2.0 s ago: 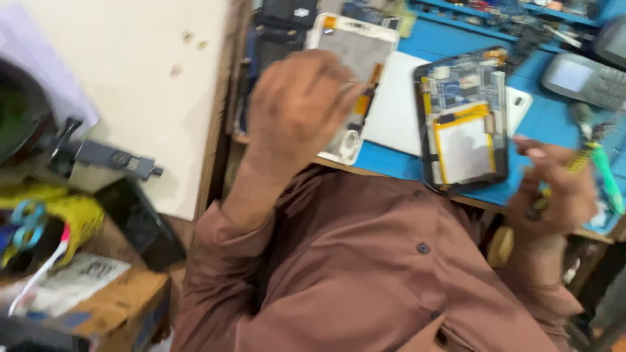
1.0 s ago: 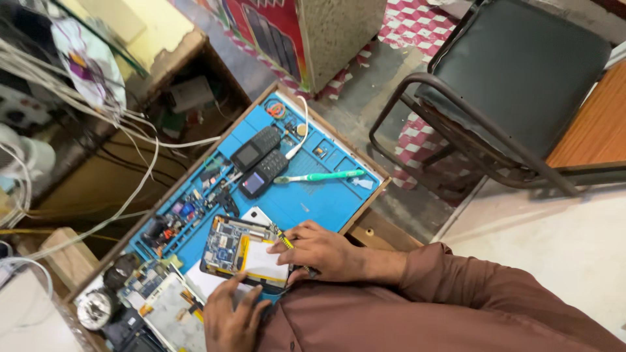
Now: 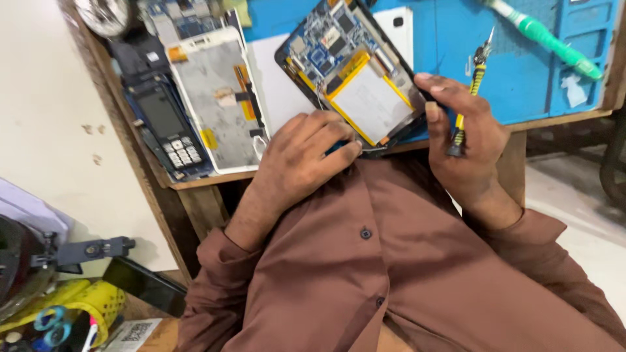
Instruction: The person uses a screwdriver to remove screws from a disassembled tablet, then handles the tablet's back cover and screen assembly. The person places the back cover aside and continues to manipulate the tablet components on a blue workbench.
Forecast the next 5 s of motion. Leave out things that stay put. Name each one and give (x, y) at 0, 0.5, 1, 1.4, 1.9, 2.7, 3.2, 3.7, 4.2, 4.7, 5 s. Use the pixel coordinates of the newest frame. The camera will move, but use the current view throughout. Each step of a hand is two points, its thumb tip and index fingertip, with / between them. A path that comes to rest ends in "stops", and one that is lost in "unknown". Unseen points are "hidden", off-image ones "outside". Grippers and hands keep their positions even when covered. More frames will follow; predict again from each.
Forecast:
yellow and black screwdriver: (473, 90) (468, 91) (469, 87) (454, 89) (453, 87) (457, 86) (483, 79) (480, 79) (479, 78) (460, 81) (462, 83)
opened black tablet body with battery and circuit board: (352, 73) (356, 68) (355, 67) (357, 66) (358, 67) (365, 62) (369, 65) (369, 67) stops
left hand: (346, 156)/(355, 146) (356, 149)/(366, 137) (360, 150)/(369, 137) (364, 148)/(372, 134) (367, 145)/(377, 132) (374, 139)/(382, 123) (376, 143)/(385, 129) (377, 147)/(389, 131) (379, 146)/(388, 131) (377, 148)/(386, 132) (376, 148)/(385, 135)
right hand: (430, 100)/(438, 85) (428, 94)/(435, 84) (423, 94)/(433, 85) (394, 118)/(416, 91) (401, 120)/(415, 97) (413, 123)/(425, 99) (457, 91)/(450, 86) (454, 90)/(448, 88) (448, 90)/(448, 86) (403, 133)/(428, 86) (401, 131)/(428, 89)

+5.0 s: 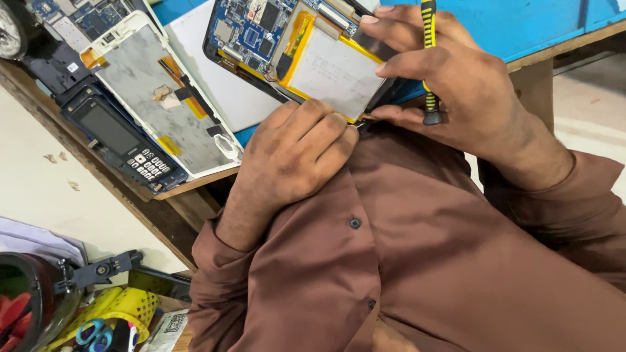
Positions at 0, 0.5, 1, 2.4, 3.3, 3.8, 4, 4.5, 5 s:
yellow and black screwdriver: (429, 45) (426, 46) (438, 41) outside outside outside (446, 11) (447, 48) (382, 4)
opened black tablet body with battery and circuit board: (308, 47) (307, 47) (307, 46) (310, 46) (315, 39) (317, 36) stops
left hand: (343, 145)/(348, 129) (340, 148)/(346, 130) (340, 148)/(347, 128) (293, 88)/(188, 14) (296, 62)/outside unknown
right hand: (370, 118)/(385, 65) (368, 116)/(387, 69) (370, 98)/(395, 58) (317, 104)/(341, 3) (347, 89)/(356, 6) (345, 90)/(349, 12) (357, 86)/(375, 38) (537, 134)/(449, 18) (353, 44)/(359, 2)

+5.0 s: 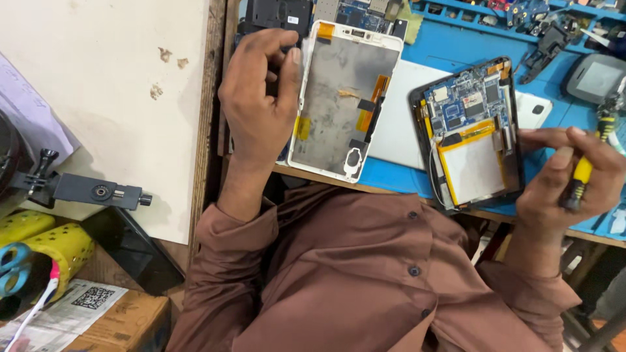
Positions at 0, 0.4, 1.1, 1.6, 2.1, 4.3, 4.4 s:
yellow and black screwdriver: (594, 149) (585, 142) outside outside (576, 165) (564, 145) (562, 145)
opened black tablet body with battery and circuit board: (468, 135) (468, 135) (468, 135) (468, 135) (467, 126) hidden (133, 53)
left hand: (297, 51)/(290, 37) (308, 55)/(297, 43) (334, 56)/(326, 45) (437, 108)/(444, 62) (453, 127)/(465, 66) unknown
right hand: (558, 156)/(568, 139) (564, 136)/(565, 124) outside/(625, 123) (619, 141)/(614, 127) (487, 187)/(539, 160) (512, 148)/(526, 134) (508, 148)/(528, 137)

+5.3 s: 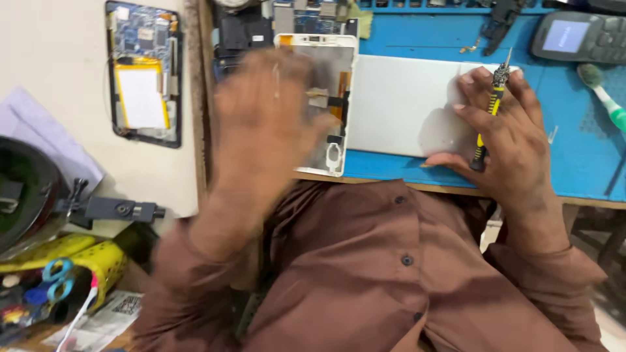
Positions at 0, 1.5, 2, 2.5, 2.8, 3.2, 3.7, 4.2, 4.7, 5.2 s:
yellow and black screwdriver: (492, 110) (481, 114) (482, 115) (471, 121) (467, 119) (478, 116) (493, 113) (510, 125) (512, 128) (545, 136)
white-framed screen assembly: (315, 104) (201, 90) (95, 72) (151, 72) (137, 72) (148, 71) (154, 64) stops
white tablet with silver back: (428, 108) (428, 108) (428, 108) (428, 108) (428, 108) (428, 108) (423, 108) (440, 103) (438, 97) (440, 117)
left hand: (326, 122)/(288, 61) (168, 135)/(136, 86) (83, 118)/(38, 79) (131, 89)/(101, 68) (166, 100)/(156, 84) (173, 96)/(168, 80) (375, 165)/(368, 77) (383, 146)/(348, 53) (406, 119)/(378, 60) (412, 123)/(399, 83)
right hand: (422, 162)/(463, 107) (426, 158)/(455, 115) (433, 158)/(456, 112) (417, 163)/(440, 119) (417, 162)/(439, 120) (418, 159)/(441, 114) (434, 158)/(461, 117) (464, 157)/(478, 129) (477, 155)/(483, 137) (498, 169)/(517, 146)

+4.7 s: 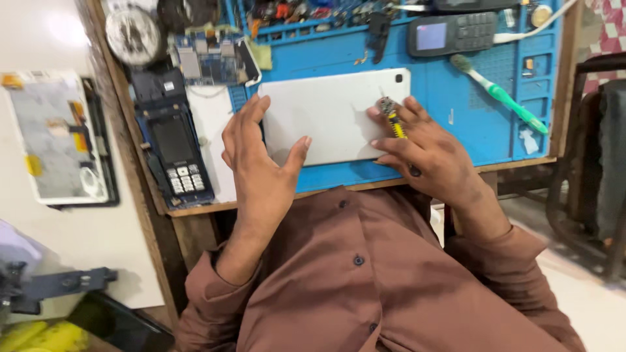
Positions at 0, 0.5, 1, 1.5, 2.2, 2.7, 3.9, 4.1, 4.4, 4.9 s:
yellow and black screwdriver: (398, 131) (421, 133) (465, 143) (464, 119) (441, 111) (437, 114) stops
white tablet with silver back: (335, 117) (336, 135) (370, 136) (373, 104) (359, 110) stops
left hand: (308, 145)/(263, 102) (301, 153)/(284, 119) (390, 235)/(419, 224) (355, 188)/(330, 143) (320, 135)/(317, 104) (324, 136)/(322, 107) stops
right hand: (380, 160)/(378, 144) (396, 169)/(402, 147) (486, 165)/(446, 118) (421, 130)/(457, 112) (402, 115)/(426, 110) (403, 118)/(424, 117) stops

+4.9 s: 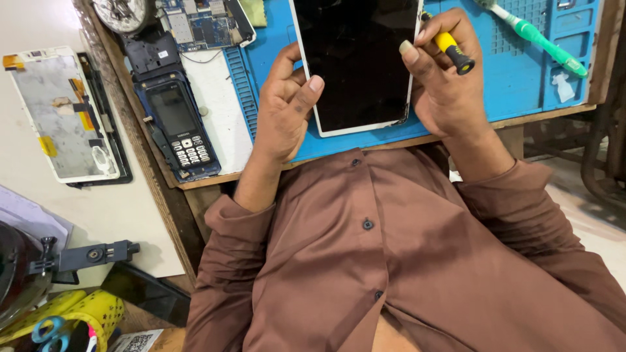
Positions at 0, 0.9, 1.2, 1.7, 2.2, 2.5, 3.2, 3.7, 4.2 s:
yellow and black screwdriver: (443, 40) (443, 41) (442, 41) (435, 57) (416, 96) (410, 100) (388, 77) (414, 69) (419, 76)
white tablet with silver back: (357, 52) (357, 51) (356, 51) (347, 61) (338, 75) (316, 78) (300, 79) (274, 74) (276, 82)
left hand: (320, 80)/(314, 43) (324, 85)/(317, 43) (330, 87)/(317, 42) (349, 112)/(285, 16) (361, 140)/(287, 9) (318, 119)/outside (258, 86)/(328, 22) (196, 78)/(276, 46) (234, 80)/(293, 49)
right hand: (404, 50)/(429, 47) (404, 52)/(428, 49) (404, 51)/(428, 48) (421, 70)/(423, 59) (393, 138)/(402, 120) (389, 127)/(397, 115) (372, 93)/(370, 82) (406, 86)/(398, 72) (407, 86)/(398, 69)

